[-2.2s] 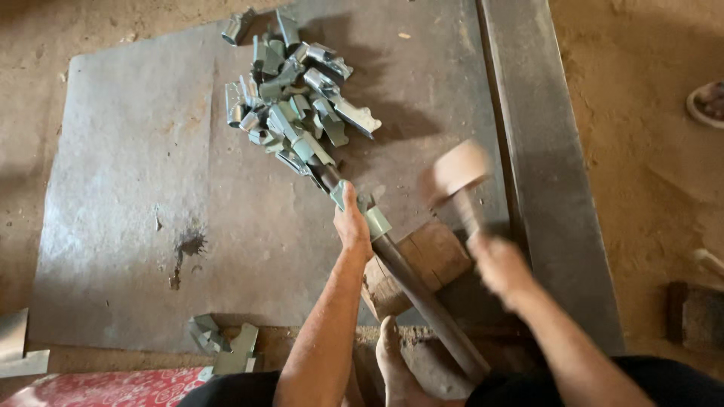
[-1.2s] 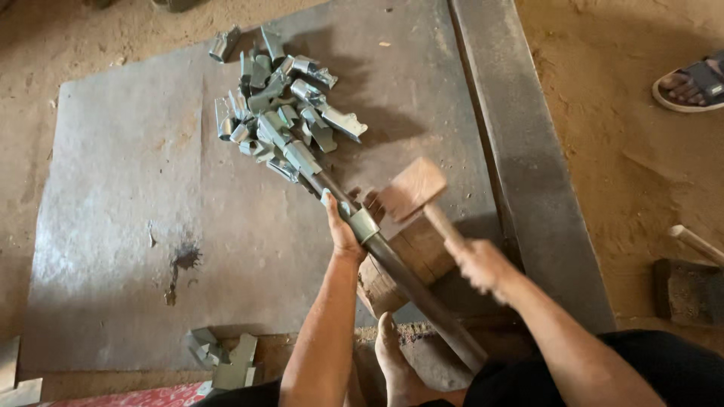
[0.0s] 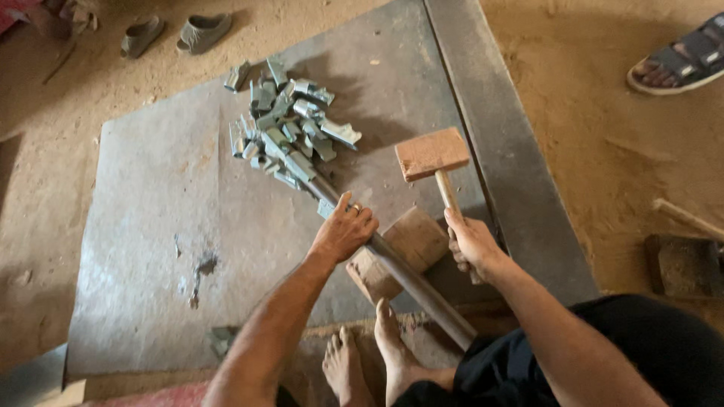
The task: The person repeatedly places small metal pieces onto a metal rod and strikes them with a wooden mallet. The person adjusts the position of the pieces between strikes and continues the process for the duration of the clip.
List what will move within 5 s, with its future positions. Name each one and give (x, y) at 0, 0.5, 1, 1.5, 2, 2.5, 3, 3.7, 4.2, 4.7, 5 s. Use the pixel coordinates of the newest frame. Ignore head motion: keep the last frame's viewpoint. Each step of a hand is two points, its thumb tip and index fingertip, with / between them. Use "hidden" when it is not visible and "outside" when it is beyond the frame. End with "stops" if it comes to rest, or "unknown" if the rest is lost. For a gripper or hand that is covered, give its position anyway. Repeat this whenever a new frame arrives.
wooden mallet: (434, 161) (393, 159) (378, 171) (405, 161) (441, 133) (361, 183) (390, 184) (395, 196) (395, 195) (437, 161) (461, 158)
folded grey-green metal piece: (339, 215) (346, 228) (362, 228) (358, 226) (351, 222) (355, 222) (354, 221) (293, 162) stops
flat notched metal piece: (254, 361) (254, 361) (254, 361) (254, 361) (254, 361) (254, 361) (254, 361) (254, 361) (254, 361) (256, 347) (322, 317)
left hand: (368, 228)/(371, 224) (330, 207)/(331, 210) (320, 196)/(336, 215) (317, 202)/(344, 208) (314, 203)/(340, 204) (317, 212)/(347, 199) (326, 214)/(358, 211) (259, 165)/(245, 166) outside (273, 359)/(259, 351) (218, 328)/(206, 335)
right hand: (449, 210)/(454, 236) (419, 218)/(432, 242) (406, 227)/(417, 207) (429, 226)/(430, 247) (423, 211)/(426, 215) (407, 239)/(424, 244) (423, 241)/(436, 246) (436, 250)/(448, 254) (439, 237)/(452, 242) (480, 203)/(491, 223) (478, 220)/(487, 232)

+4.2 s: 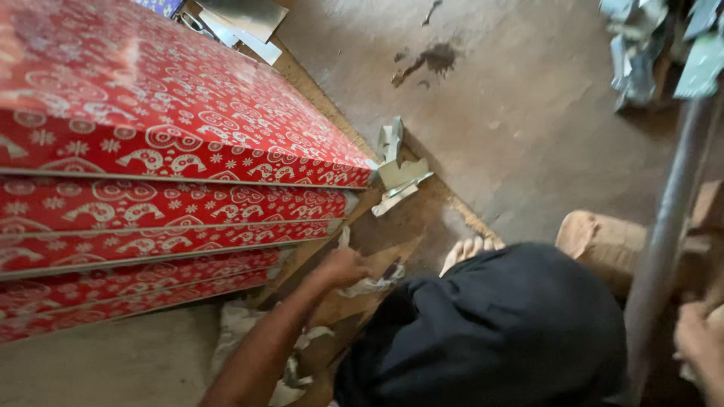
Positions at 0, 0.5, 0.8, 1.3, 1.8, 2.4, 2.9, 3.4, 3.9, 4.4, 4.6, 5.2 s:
wooden mallet: (710, 209) outside outside outside outside outside outside outside outside outside outside (715, 208)
folded grey-green metal piece: (390, 140) (390, 140) (401, 141) (519, 156) (642, 179) (674, 164) (666, 157) (665, 164) (673, 167) (649, 172) (652, 168) (642, 166)
flat notched metal piece: (402, 183) (418, 171) (490, 212) stops
left hand: (370, 276)/(359, 271) (417, 191)/(414, 174) (414, 127)/(399, 121) (523, 163)/(516, 155) (637, 160)/(644, 164) outside/(659, 117) (703, 139)/(677, 132) (695, 140)/(631, 130) outside/(672, 139) (690, 128)/(660, 149) (694, 127)/(670, 155) (679, 118)/(677, 150)
right hand: (683, 292)/(686, 310) outside outside outside outside outside (722, 306)/outside outside outside outside outside/(706, 301) outside/(698, 283)

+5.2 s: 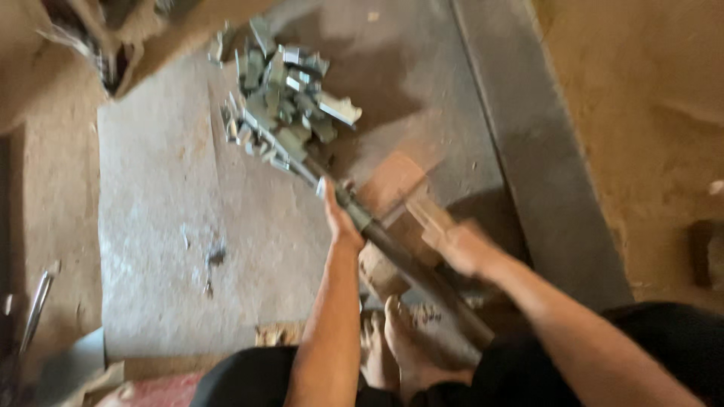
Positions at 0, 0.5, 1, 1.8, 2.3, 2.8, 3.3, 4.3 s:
wooden mallet: (398, 187) (445, 131) (426, 163) (510, 90) (374, 158) (380, 159) (405, 112) (354, 147)
folded grey-green metal piece: (348, 207) (358, 211) (362, 211) (353, 231) (357, 210) (365, 211) (357, 206) (354, 202)
left hand: (321, 181)/(353, 180) (320, 196)/(361, 178) (331, 194)/(364, 183) (353, 236)/(350, 218) (338, 177)/(339, 185) (317, 184)/(339, 192) (313, 187)/(334, 196) (342, 172)/(349, 174)
right hand: (453, 208)/(449, 219) (456, 190)/(460, 218) (448, 207)/(456, 227) (516, 179)/(536, 184) (417, 227)/(423, 219) (419, 224)/(430, 227) (431, 215)/(440, 225) (414, 221)/(415, 214)

